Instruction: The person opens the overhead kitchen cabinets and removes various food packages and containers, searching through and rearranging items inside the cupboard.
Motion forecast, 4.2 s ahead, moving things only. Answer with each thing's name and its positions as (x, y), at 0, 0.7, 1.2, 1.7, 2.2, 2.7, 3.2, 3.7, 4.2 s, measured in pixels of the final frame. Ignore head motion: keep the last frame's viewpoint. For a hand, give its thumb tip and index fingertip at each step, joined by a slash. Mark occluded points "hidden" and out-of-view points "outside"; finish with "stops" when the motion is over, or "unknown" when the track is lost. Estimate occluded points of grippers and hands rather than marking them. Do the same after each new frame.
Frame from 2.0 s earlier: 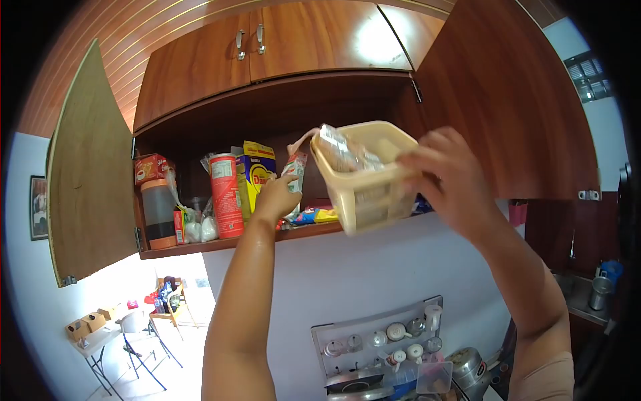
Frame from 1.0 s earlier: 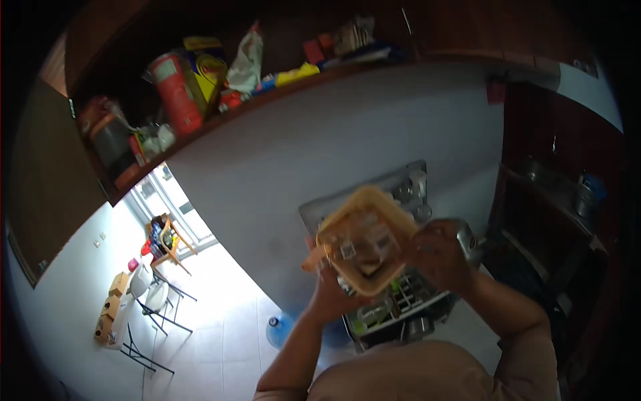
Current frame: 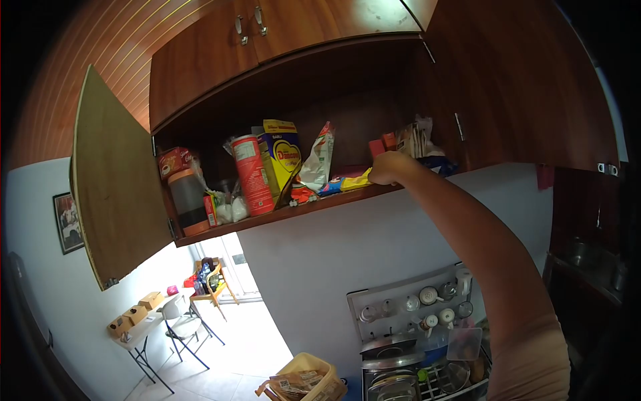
beige plastic container: (306, 381) (294, 381) (317, 376) (387, 375) outside outside outside outside outside
yellow and blue pouch: (349, 182) (369, 146) (374, 168) (472, 374) hidden hidden hidden hidden hidden
left hand: (307, 395)/(284, 382) (271, 399)/(288, 385) (327, 400)/(287, 368) (380, 399)/(366, 363) outside/(458, 380) outside/(506, 386) outside/(516, 389) outside/(509, 387) outside/(517, 376)
right hand: (373, 177)/(385, 178) (374, 109)/(373, 117) (405, 124)/(398, 130) (502, 367)/(499, 369) unknown

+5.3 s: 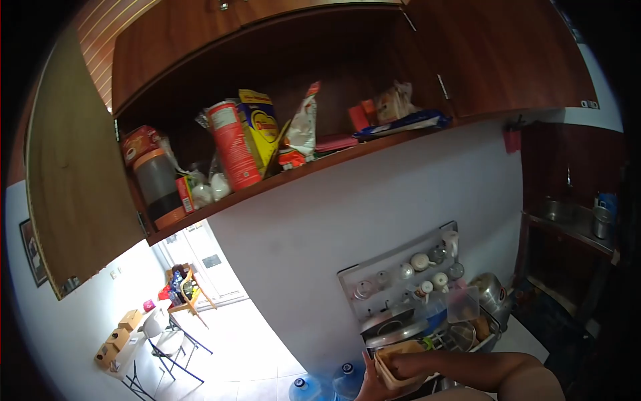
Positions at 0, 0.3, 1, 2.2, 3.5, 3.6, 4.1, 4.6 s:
beige plastic container: (401, 365) (368, 354) (354, 243) (338, 327) (377, 316) (384, 322) (391, 332) (393, 340)
pink plastic lid: (335, 143) (335, 143) (329, 147) (326, 155) (359, 223) (356, 278) (393, 301) (380, 308)
left hand: (405, 386)/(362, 353) (381, 375)/(332, 347) (352, 275)/(303, 240) (348, 354)/(283, 326) (389, 348)/(333, 316) (395, 348)/(344, 317) (402, 348)/(355, 318) (402, 353)/(358, 317)
right hand: (386, 376)/(380, 373) (376, 333)/(367, 335) (329, 145)/(328, 143) (329, 151)/(327, 144) (393, 222)/(377, 205) (387, 274)/(368, 263) (408, 313)/(386, 312) (399, 317)/(380, 319)

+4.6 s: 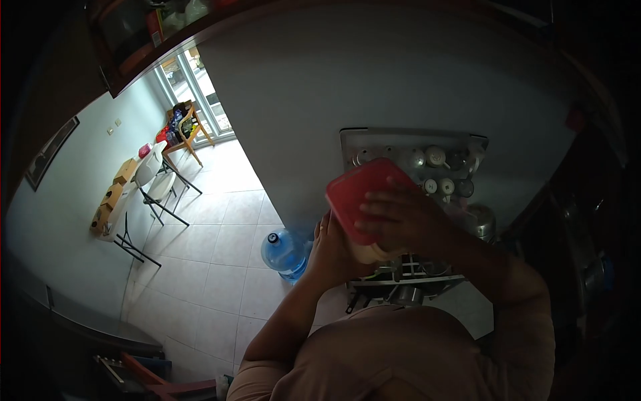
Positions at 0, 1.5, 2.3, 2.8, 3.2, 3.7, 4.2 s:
beige plastic container: (371, 247) (377, 237) (387, 236) (389, 233) (395, 237) (408, 241) (388, 258)
pink plastic lid: (371, 198) (389, 208) (386, 201) (385, 199) (392, 201) (405, 202) (382, 222)
left hand: (375, 266)/(340, 199) (387, 257)/(340, 193) (373, 245)/(350, 192) (364, 233)/(361, 198) (377, 243)/(360, 195) (391, 286)/(371, 205) (339, 234)/(342, 214)
right hand: (388, 225)/(364, 219) (416, 230)/(389, 212) (428, 250)/(403, 196) (423, 264)/(420, 183) (428, 267)/(427, 192) (438, 277)/(437, 191) (416, 279)/(411, 227)

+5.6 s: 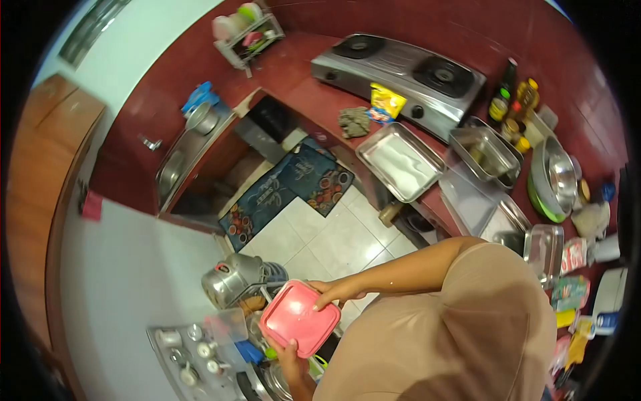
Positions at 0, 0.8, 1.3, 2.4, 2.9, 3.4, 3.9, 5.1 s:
beige plastic container: (299, 325) (352, 120) (358, 118) hidden hidden hidden hidden hidden
pink plastic lid: (299, 318) (350, 115) (357, 106) hidden hidden hidden hidden hidden
left hand: (295, 342)/(265, 324) (336, 152)/(330, 151) (306, 189)/(304, 184) unknown
right hand: (313, 310)/(298, 291) (362, 118)/(371, 112) (373, 106)/(374, 104) unknown

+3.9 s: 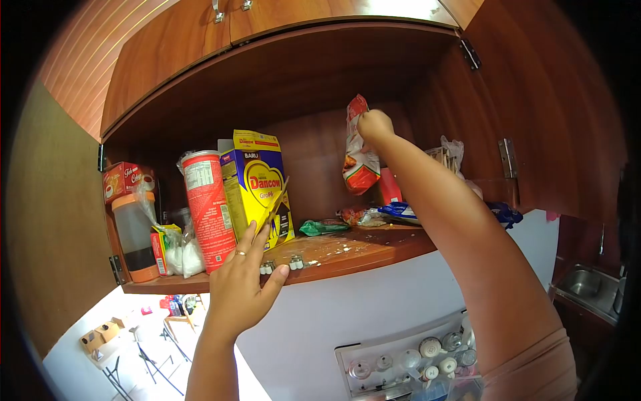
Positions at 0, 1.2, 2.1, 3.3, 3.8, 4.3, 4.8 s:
red and white Fortune pouch: (360, 147) (411, 91) (449, 98) (426, 175) (414, 180) stops
blue biscuit packet: (441, 214) (441, 214) (434, 207) (359, 190) stops
bundle of Good Day coffee sachets: (438, 158) (438, 158) (438, 158) (438, 158) (451, 185) (444, 174) (455, 74)
flat yellow sachet: (273, 208) (280, 247) stops
left hand: (284, 268)/(264, 232) (299, 260)/(282, 244) (437, 225)/(445, 198) (371, 200)/(358, 177) (378, 206)/(367, 182) unknown
right hand: (351, 148)/(360, 132) (414, 42)/(403, 49) (440, 93)/(445, 74) (431, 151)/(424, 148) (436, 164)/(448, 153) (438, 149)/(441, 141) (473, 53)/(480, 51)

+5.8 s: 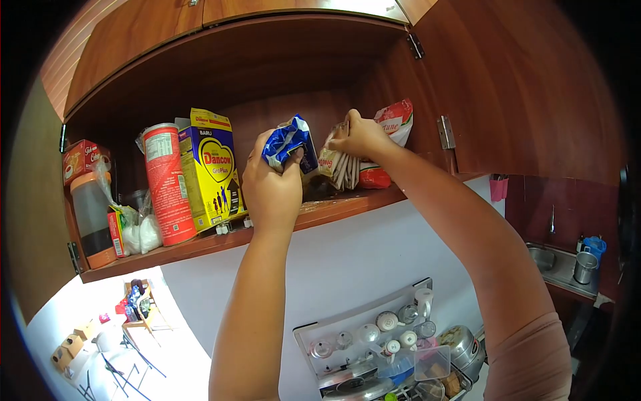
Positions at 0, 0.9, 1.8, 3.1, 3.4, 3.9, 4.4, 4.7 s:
blue biscuit packet: (290, 146) (304, 150) (307, 92) (336, 126) (331, 103) (332, 88) (358, 84) (354, 88)
bundle of Good Day coffee sachets: (340, 160) (351, 171) (358, 163) stops
left hand: (296, 151)/(281, 135) (312, 159)/(296, 142) (257, 150)/(232, 119) (286, 148)/(283, 125) (265, 139)/(259, 114) (240, 131)/(243, 132) (293, 181)/(287, 183) (299, 204)/(297, 198)
right hand: (336, 144)/(351, 124) (347, 158)/(336, 124) (315, 102)/(312, 72) (350, 139)/(345, 123) (341, 107)/(336, 92) (330, 95)/(338, 82) (353, 94)/(359, 83) (351, 99)/(357, 87)

